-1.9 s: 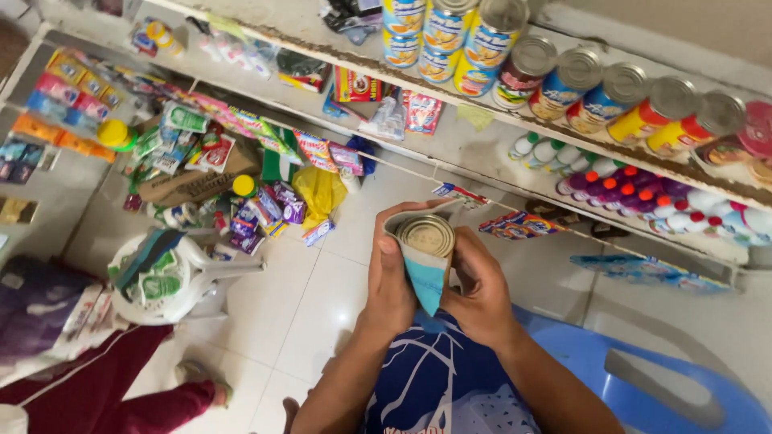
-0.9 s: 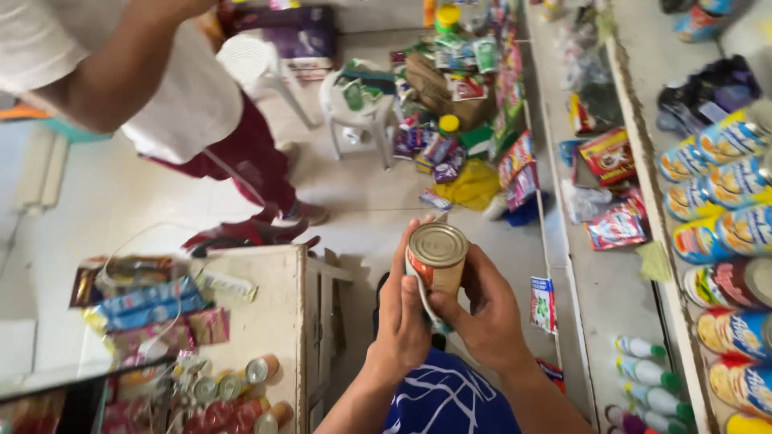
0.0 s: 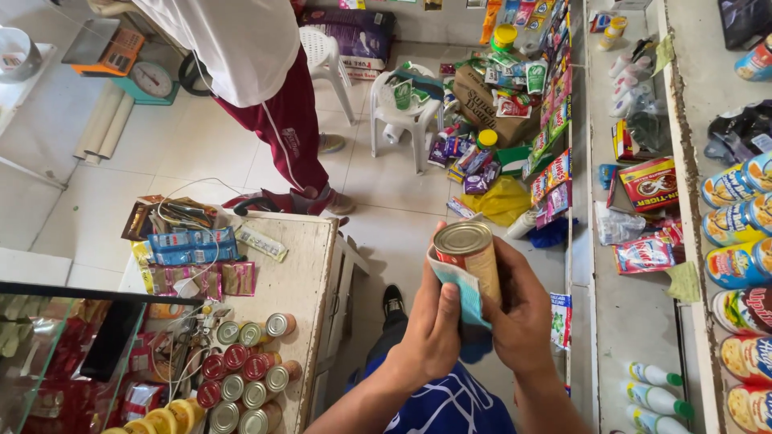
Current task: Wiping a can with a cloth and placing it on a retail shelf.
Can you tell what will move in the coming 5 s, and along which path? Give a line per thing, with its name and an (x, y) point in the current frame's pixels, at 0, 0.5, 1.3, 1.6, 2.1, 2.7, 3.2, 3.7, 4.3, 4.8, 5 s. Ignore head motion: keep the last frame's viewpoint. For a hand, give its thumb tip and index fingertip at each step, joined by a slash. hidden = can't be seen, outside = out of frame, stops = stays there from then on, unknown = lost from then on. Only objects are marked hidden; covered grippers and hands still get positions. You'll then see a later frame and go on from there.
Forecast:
blue and grey cloth: (464, 301) (438, 292) (447, 293) (442, 293) (436, 291) (447, 297) (448, 289) (444, 291) (454, 295) (467, 285) (500, 281)
red corned beef can: (467, 259) (447, 273) (459, 274) (458, 274) (455, 281) (464, 278) (469, 288) (488, 321) (499, 321) (506, 317) (531, 313)
left hand: (452, 284)/(445, 226) (412, 279)/(419, 220) (430, 284)/(433, 229) (423, 283)/(430, 230) (415, 278)/(424, 225) (431, 289)/(439, 235) (428, 269)/(456, 229) (432, 269)/(463, 243) (438, 282)/(467, 294) (448, 268)/(476, 291) (498, 284)/(524, 270)
right hand: (471, 297)/(486, 239) (441, 324)/(457, 256) (456, 318)/(474, 260) (449, 320)/(468, 260) (444, 324)/(464, 265) (453, 320)/(477, 265) (450, 332)/(474, 268) (442, 341)/(483, 289) (458, 327)/(505, 286) (468, 323)/(517, 285) (489, 325)/(560, 286)

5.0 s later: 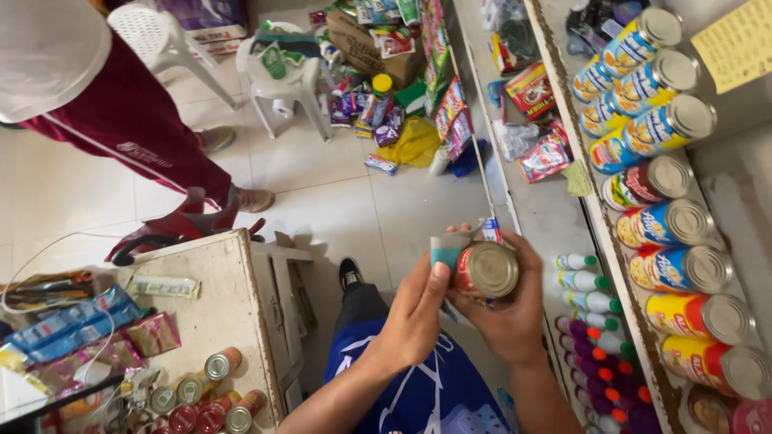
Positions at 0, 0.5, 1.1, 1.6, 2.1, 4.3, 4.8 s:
blue and grey cloth: (445, 258) (501, 195) (502, 143) (538, 141) (551, 122) hidden (489, 144)
red corned beef can: (485, 270) (509, 244) (519, 195) (582, 202) outside outside outside
left hand: (444, 266)/(465, 235) (497, 206)/(522, 190) (505, 143)/(492, 172) (523, 148)/(572, 138) (539, 109)/(589, 127) unknown
right hand: (449, 297)/(504, 234) (473, 276)/(546, 226) (461, 188)/(534, 194) (526, 200)/(605, 214) (711, 76)/outside outside outside

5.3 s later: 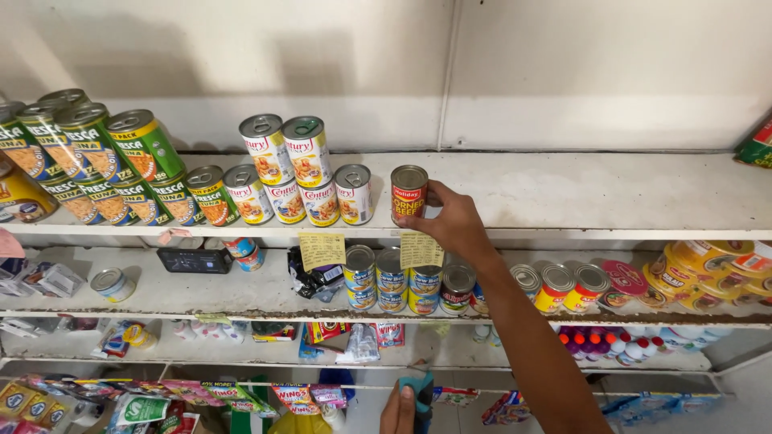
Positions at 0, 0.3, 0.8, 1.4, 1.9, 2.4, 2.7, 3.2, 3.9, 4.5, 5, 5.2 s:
blue and grey cloth: (416, 391) (424, 394) (420, 393) (425, 394) (420, 405) (549, 413) outside outside outside outside outside outside
left hand: (406, 390)/(421, 370) (414, 389)/(430, 370) (408, 389)/(422, 370) (414, 391)/(428, 374) (407, 389)/(412, 372) (540, 388)/(558, 394) outside outside outside outside outside outside
right hand: (401, 228)/(414, 190) (404, 228)/(413, 189) (397, 233)/(414, 194) (406, 236)/(419, 197) (410, 251)/(432, 195) (615, 419)/(686, 397) outside outside outside outside outside outside

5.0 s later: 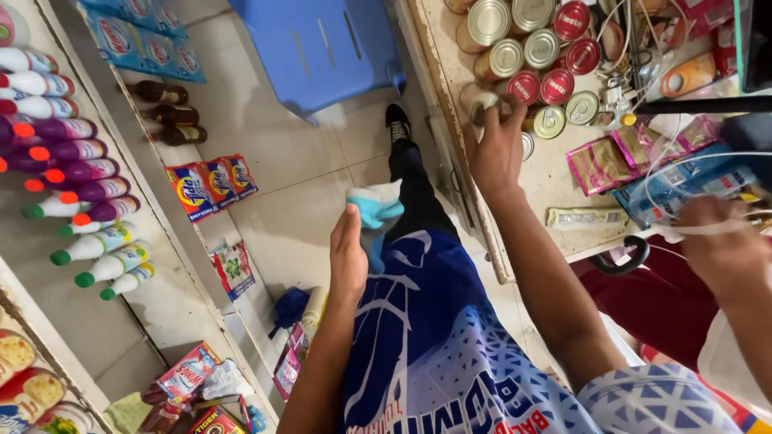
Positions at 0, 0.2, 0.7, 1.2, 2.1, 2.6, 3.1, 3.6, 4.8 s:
blue and grey cloth: (375, 215) (371, 219) (349, 242) (222, 412) outside outside (216, 313) (208, 313) outside
red corned beef can: (480, 102) (467, 129) (438, 221) (289, 382) (236, 428) (128, 416) (172, 281) (172, 254) outside
left hand: (354, 207)/(371, 197) (339, 215)/(365, 210) (318, 277)/(339, 232) outside/(214, 390) outside/(143, 427) outside (205, 346)/(143, 298) (179, 351)/(135, 286) outside
right hand: (463, 129)/(481, 117) (454, 148)/(471, 149) (413, 246)/(489, 202) (288, 420)/(302, 340) (278, 432)/(244, 366) (202, 401)/(129, 350) (234, 303)/(176, 232) (240, 261)/(195, 203) outside

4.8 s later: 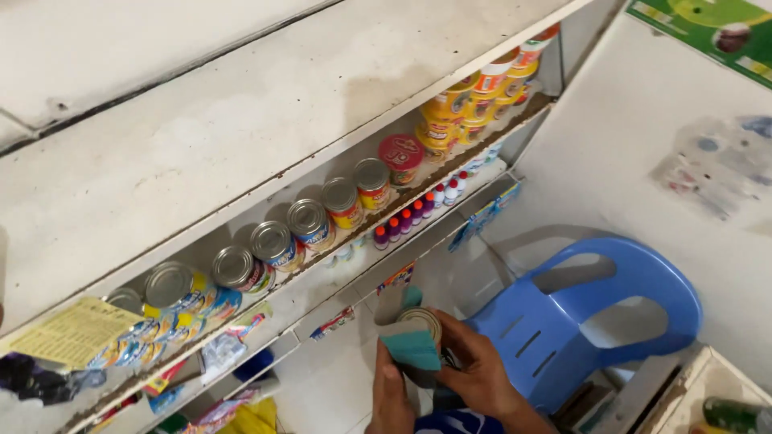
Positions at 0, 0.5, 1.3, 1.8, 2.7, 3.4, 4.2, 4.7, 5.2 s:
blue and grey cloth: (408, 344) (440, 290) (443, 282) (458, 261) (453, 257) (504, 221) (486, 217) (527, 244) (523, 261)
red corned beef can: (420, 329) (450, 277) (444, 265) (462, 248) (464, 248) (484, 200) (506, 236) (507, 216) (510, 228)
left hand: (385, 362)/(397, 320) (433, 316)/(423, 287) (432, 301)/(423, 271) (457, 278)/(441, 248) (458, 274)/(429, 242) (519, 248)/(471, 219) (501, 242)/(463, 200) (537, 283)/(501, 233) (522, 268)/(492, 233)
right hand: (429, 372)/(430, 310) (472, 316)/(454, 262) (472, 293)/(442, 245) (485, 278)/(459, 230) (479, 284)/(459, 231) (500, 242)/(489, 195) (519, 268)/(499, 216) (513, 264)/(513, 212) (523, 265)/(517, 212)

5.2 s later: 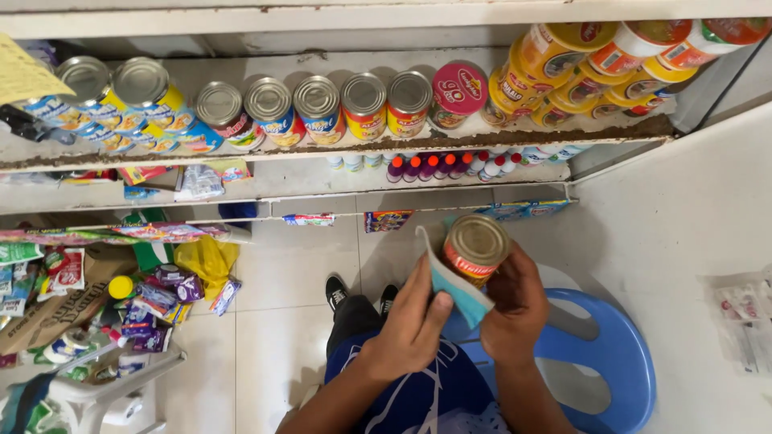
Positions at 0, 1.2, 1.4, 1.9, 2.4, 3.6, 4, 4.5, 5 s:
blue and grey cloth: (454, 289) (217, 304) (218, 301) (274, 276) (296, 264) (283, 240) (286, 228) (291, 218) (303, 220)
red corned beef can: (474, 251) (226, 270) (230, 265) (278, 245) (295, 235) (302, 218) (312, 229) (333, 231) (331, 217)
left hand: (447, 295)/(448, 242) (185, 313)/(203, 252) (189, 307)/(201, 251) (249, 285)/(241, 230) (274, 271)/(262, 217) (285, 258)/(287, 215) (280, 252)/(272, 198) (299, 242)/(288, 193) (307, 235)/(296, 191)
right hand: (463, 294)/(498, 241) (245, 324)/(242, 250) (257, 316)/(251, 246) (300, 296)/(292, 232) (310, 291)/(302, 222) (325, 264)/(307, 201) (338, 273)/(316, 211) (355, 262)/(337, 207) (344, 269)/(340, 202)

